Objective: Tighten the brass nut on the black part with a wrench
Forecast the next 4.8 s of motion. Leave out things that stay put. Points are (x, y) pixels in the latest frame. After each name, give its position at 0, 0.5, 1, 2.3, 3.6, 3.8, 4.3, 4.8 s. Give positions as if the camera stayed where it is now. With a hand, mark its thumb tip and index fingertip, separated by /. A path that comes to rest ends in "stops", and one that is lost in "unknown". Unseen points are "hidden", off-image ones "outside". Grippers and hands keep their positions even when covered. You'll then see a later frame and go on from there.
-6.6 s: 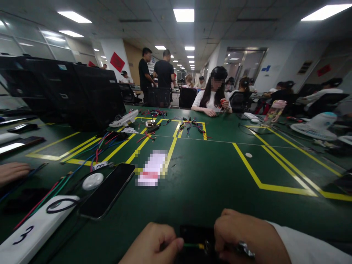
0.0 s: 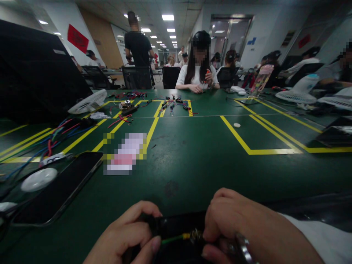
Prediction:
silver open-end wrench: (234, 246) (230, 239) (236, 243) (240, 229) (231, 226) (236, 221) (235, 244) (234, 241)
small brass nut: (195, 236) (195, 237) (195, 236) (195, 236) (192, 237) (189, 246) (192, 238) (192, 237)
left hand: (153, 239)/(149, 262) (154, 239)/(155, 261) (157, 239)/(155, 262) (156, 240)/(154, 263) (155, 239)/outside (152, 242)/outside (155, 240)/(155, 263) (154, 239)/(155, 262)
right hand: (214, 242)/(216, 245) (218, 251)/(213, 256) (208, 251)/(222, 248) (210, 242)/(225, 238) (214, 241)/(211, 251) (212, 261)/(220, 245) (198, 248)/(208, 247) (208, 253)/(213, 258)

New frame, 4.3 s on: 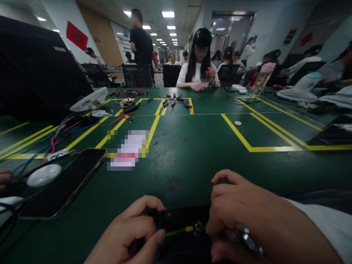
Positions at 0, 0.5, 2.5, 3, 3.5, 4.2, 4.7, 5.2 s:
silver open-end wrench: (239, 234) (237, 231) (230, 229) (241, 233) (244, 220) (238, 231) (234, 227) (245, 238)
right hand: (202, 238)/(212, 237) (211, 243)/(217, 247) (200, 233)/(216, 235) (210, 235)/(219, 241) (217, 222)/(226, 230) (215, 234)/(217, 244) (220, 255)/(221, 260) (226, 238)/(224, 250)

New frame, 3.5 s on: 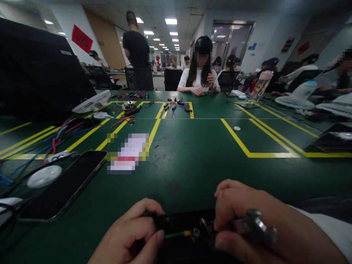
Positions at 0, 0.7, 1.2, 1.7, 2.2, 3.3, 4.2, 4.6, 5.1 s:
silver open-end wrench: (240, 226) (234, 236) (230, 232) (241, 243) (238, 243) (241, 240) (238, 242) (235, 239) (227, 208)
small brass nut: (196, 233) (194, 235) (195, 234) (195, 235) (194, 234) (194, 238) (194, 239) (194, 240) (194, 244)
right hand: (214, 227)/(223, 235) (213, 240)/(213, 249) (216, 260)/outside (222, 244)/(220, 256) (203, 233)/(208, 243) (205, 235)/(208, 237) (219, 241)/(212, 255) (219, 244)/(212, 257) (216, 224)/(211, 236)

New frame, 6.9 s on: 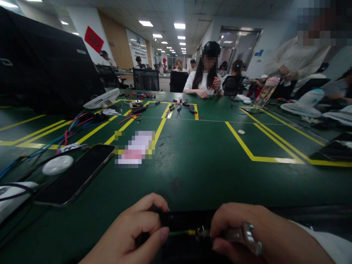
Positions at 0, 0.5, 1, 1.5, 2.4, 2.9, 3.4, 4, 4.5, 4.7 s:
silver open-end wrench: (233, 235) (228, 215) (242, 245) (235, 228) (234, 223) (246, 245) (239, 236) (242, 243) (227, 226) (227, 240)
left hand: (165, 229)/(162, 252) (167, 227)/(165, 250) (166, 228)/(163, 252) (165, 229)/(162, 253) (165, 229)/(165, 251) (165, 229)/(166, 251) (164, 230)/(162, 252) (176, 234)/(165, 245) (164, 231)/(163, 255) (166, 230)/(165, 254)
right hand: (222, 239)/(217, 246) (215, 224)/(208, 234) (224, 244)/(221, 254) (223, 235)/(216, 252) (219, 229)/(211, 241) (222, 249)/(227, 260) (221, 238)/(214, 253) (226, 248)/(222, 258) (217, 238)/(211, 247) (212, 254)/(208, 263)

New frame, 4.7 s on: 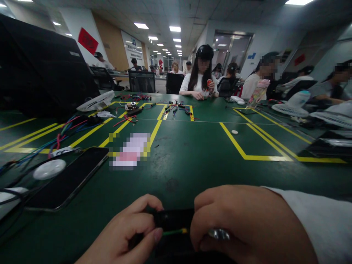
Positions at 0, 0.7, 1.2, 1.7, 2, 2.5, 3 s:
silver open-end wrench: (216, 234) (235, 246) (223, 222) (234, 236) (223, 224) (227, 215) (226, 234)
left hand: (159, 229)/(159, 252) (159, 230)/(158, 252) (159, 228)/(154, 252) (166, 232)/(157, 247) (160, 229)/(155, 252) (159, 230)/(154, 253) (161, 227)/(155, 249)
right hand: (201, 248)/(198, 255) (213, 255)/outside (193, 232)/(197, 231) (214, 242)/(214, 255) (209, 230)/(204, 242) (189, 231)/(193, 230) (207, 239)/(208, 253)

